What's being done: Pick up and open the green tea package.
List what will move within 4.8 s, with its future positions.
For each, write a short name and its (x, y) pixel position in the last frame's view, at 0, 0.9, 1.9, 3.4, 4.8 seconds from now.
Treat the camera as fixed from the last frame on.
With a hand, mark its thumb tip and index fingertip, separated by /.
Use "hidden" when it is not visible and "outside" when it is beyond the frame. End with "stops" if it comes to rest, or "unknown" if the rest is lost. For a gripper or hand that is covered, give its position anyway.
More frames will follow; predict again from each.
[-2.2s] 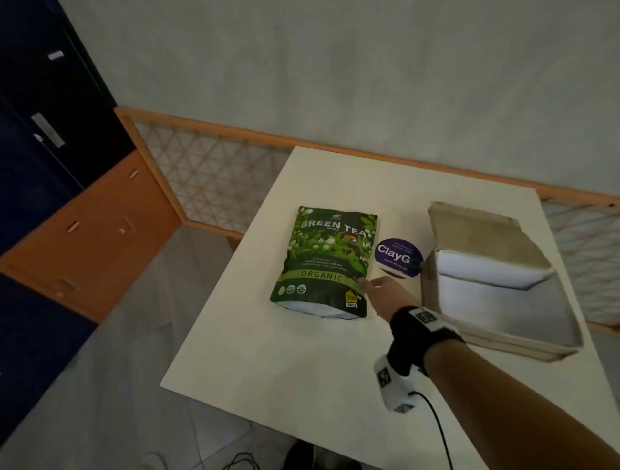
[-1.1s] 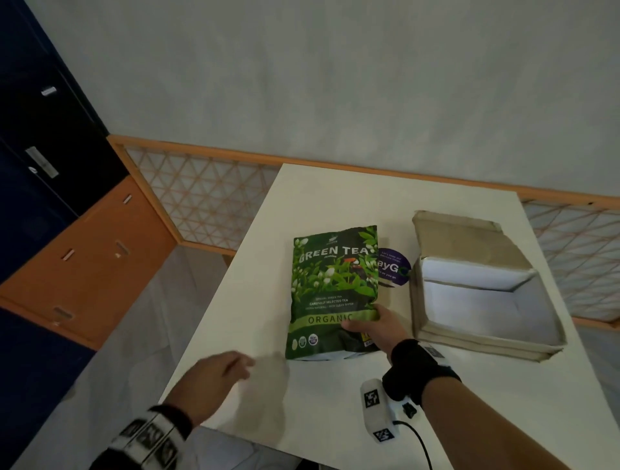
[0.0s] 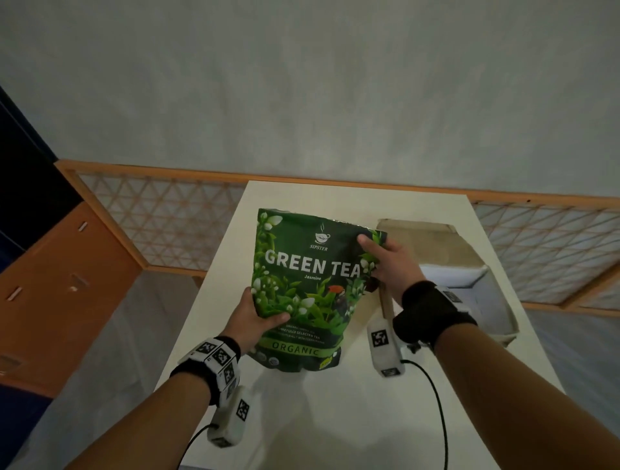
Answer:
green tea pouch: (310, 289) (314, 288) (302, 299) (327, 298) (329, 284)
left hand: (289, 316)/(267, 292) (310, 254)/(291, 258) (323, 262)/(325, 278) (324, 253)/(322, 271) (289, 217)/(280, 218)
right hand: (359, 239)/(356, 241) (345, 247)/(354, 257) (329, 277)/(326, 287) (351, 283)/(344, 263) (393, 262)/(391, 254)

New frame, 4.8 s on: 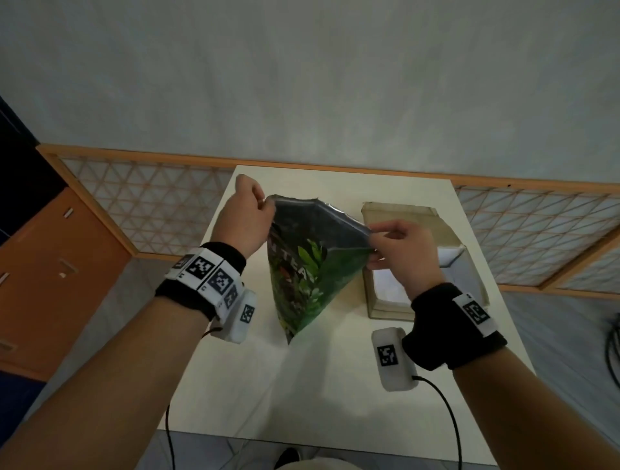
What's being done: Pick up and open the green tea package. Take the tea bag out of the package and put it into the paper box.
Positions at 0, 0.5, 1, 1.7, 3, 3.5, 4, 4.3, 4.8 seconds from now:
green tea pouch: (312, 262) (312, 256) (326, 263) (327, 288) (329, 264) (326, 245) (337, 287) (334, 291) (336, 297)
left hand: (270, 194)/(261, 195) (273, 221)/(271, 196) (306, 239)/(320, 212) (295, 264)/(290, 298) (311, 239)/(342, 249) (315, 231)/(340, 239) (315, 254)/(308, 259) (335, 257)/(333, 225) (333, 236)/(347, 227)
right hand: (369, 236)/(368, 230) (353, 250)/(368, 227) (365, 242)/(386, 198) (354, 246)/(353, 233) (340, 217)/(329, 214) (343, 239)/(331, 236) (350, 253)/(343, 247) (352, 245)/(342, 229) (353, 283)/(371, 259)

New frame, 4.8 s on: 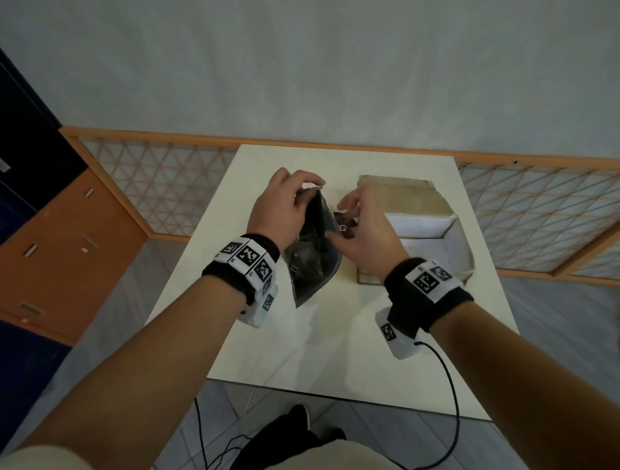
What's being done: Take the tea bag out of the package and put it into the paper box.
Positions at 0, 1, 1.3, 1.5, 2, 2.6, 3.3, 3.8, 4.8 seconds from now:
green tea pouch: (312, 246) (321, 233) (321, 225) (329, 220) (358, 195) (357, 189) (362, 184) (367, 190) (333, 197)
bunch of tea bags: hidden hidden hidden hidden (410, 167) (465, 131) (421, 240) (383, 245) (383, 245)
left hand: (310, 189)/(324, 181) (338, 195)/(326, 198) (335, 183)/(323, 187) (339, 174)/(328, 177) (347, 133)/(340, 138) (333, 128)/(325, 133) (340, 127)/(330, 129) (341, 135)/(337, 135) (315, 192)/(307, 154)
right hand: (329, 233)/(345, 210) (321, 249)/(319, 231) (332, 235)/(328, 232) (341, 228)/(334, 231) (405, 175)/(403, 167) (460, 138)/(464, 130) (430, 238)/(421, 239) (406, 215)/(402, 215) (367, 181)/(369, 183)

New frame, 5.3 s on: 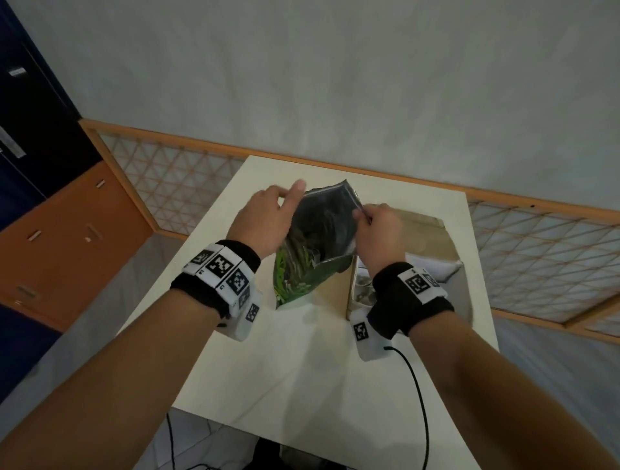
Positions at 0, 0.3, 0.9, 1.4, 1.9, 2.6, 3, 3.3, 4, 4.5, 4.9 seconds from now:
green tea pouch: (314, 240) (310, 226) (332, 244) (324, 185) (317, 199) (312, 246) (307, 247) (307, 245) (312, 238) (303, 237) (299, 240)
left hand: (303, 182)/(293, 200) (260, 206)/(292, 234) (298, 227)/(324, 259) (303, 158)/(340, 180) (310, 184)/(333, 198) (306, 229)/(312, 253) (306, 251)/(315, 214) (306, 213)/(304, 203) (305, 218)/(299, 210) (306, 223)/(301, 215) (300, 231)/(297, 221)
right hand: (359, 207)/(352, 220) (349, 197)/(341, 195) (346, 185)/(341, 186) (371, 200)/(348, 188) (368, 206)/(346, 197) (325, 228)/(322, 222) (326, 222)/(319, 217) (316, 216)/(320, 205) (353, 247)/(361, 246) (313, 272)/(310, 238) (318, 275)/(315, 266)

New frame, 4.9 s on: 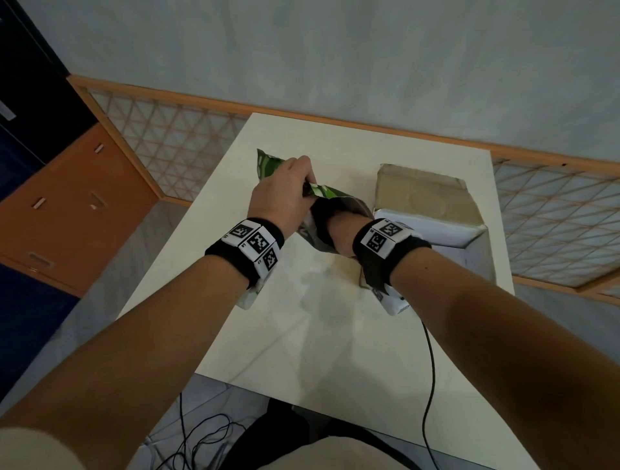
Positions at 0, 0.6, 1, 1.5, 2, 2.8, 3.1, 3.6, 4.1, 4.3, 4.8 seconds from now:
green tea pouch: (312, 204) (338, 194) (347, 194) (348, 199) (342, 200) (321, 200) (331, 199) (344, 202) (334, 216) (330, 205) (312, 199)
bunch of tea bags: hidden (384, 201) (451, 213) (425, 269) (419, 272) (419, 272) (419, 272) (419, 272) hidden hidden hidden
bunch of tea bags: hidden hidden hidden hidden hidden hidden (371, 213) (419, 251) hidden hidden hidden
left hand: (312, 193)/(309, 182) (346, 174)/(339, 161) (354, 166)/(346, 154) (350, 177)/(344, 165) (336, 176)/(333, 168) (321, 183)/(321, 172) (331, 175)/(329, 165) (340, 176)/(336, 167) (339, 196)/(337, 161) (306, 202)/(314, 154) (293, 174)/(293, 199)
right hand: (331, 241)/(327, 232) (398, 198)/(387, 200) (458, 210)/(450, 210) (440, 252)/(433, 253) (416, 207)/(409, 201) (330, 235)/(324, 231) (369, 207)/(363, 201) (415, 251)/(415, 236) (346, 184)/(336, 172) (351, 172)/(336, 164) (330, 164)/(308, 140)

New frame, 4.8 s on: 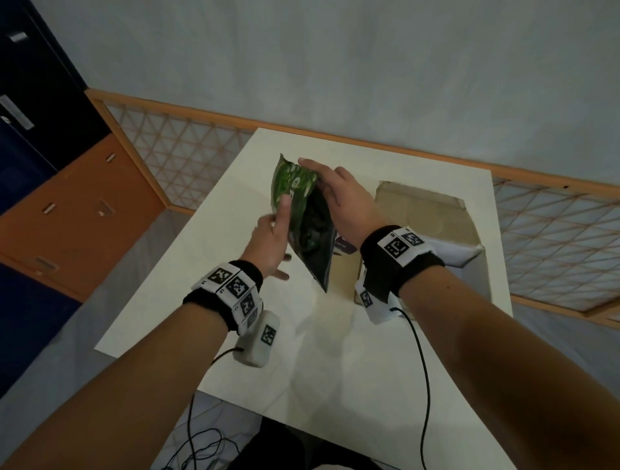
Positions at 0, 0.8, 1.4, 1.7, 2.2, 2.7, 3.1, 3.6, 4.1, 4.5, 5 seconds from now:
green tea pouch: (305, 215) (334, 160) (340, 172) (338, 199) (335, 210) (333, 239) (336, 245) (340, 236) (341, 236) (347, 231) (368, 221)
left hand: (286, 190)/(289, 214) (326, 151)/(354, 164) (333, 157)/(358, 168) (330, 182)/(352, 192) (333, 198)/(337, 205) (325, 205)/(306, 185) (327, 222)/(330, 205) (343, 224)/(343, 214) (346, 233)/(347, 222) (354, 218)/(350, 208) (375, 194)/(373, 185)
right hand: (323, 181)/(302, 158) (384, 182)/(350, 131) (373, 166)/(346, 127) (366, 186)/(341, 156) (368, 209)/(348, 177) (348, 216)/(334, 195) (343, 217)/(341, 211) (358, 265)/(355, 252) (349, 277)/(338, 259) (361, 251)/(355, 248) (441, 234)/(424, 225)

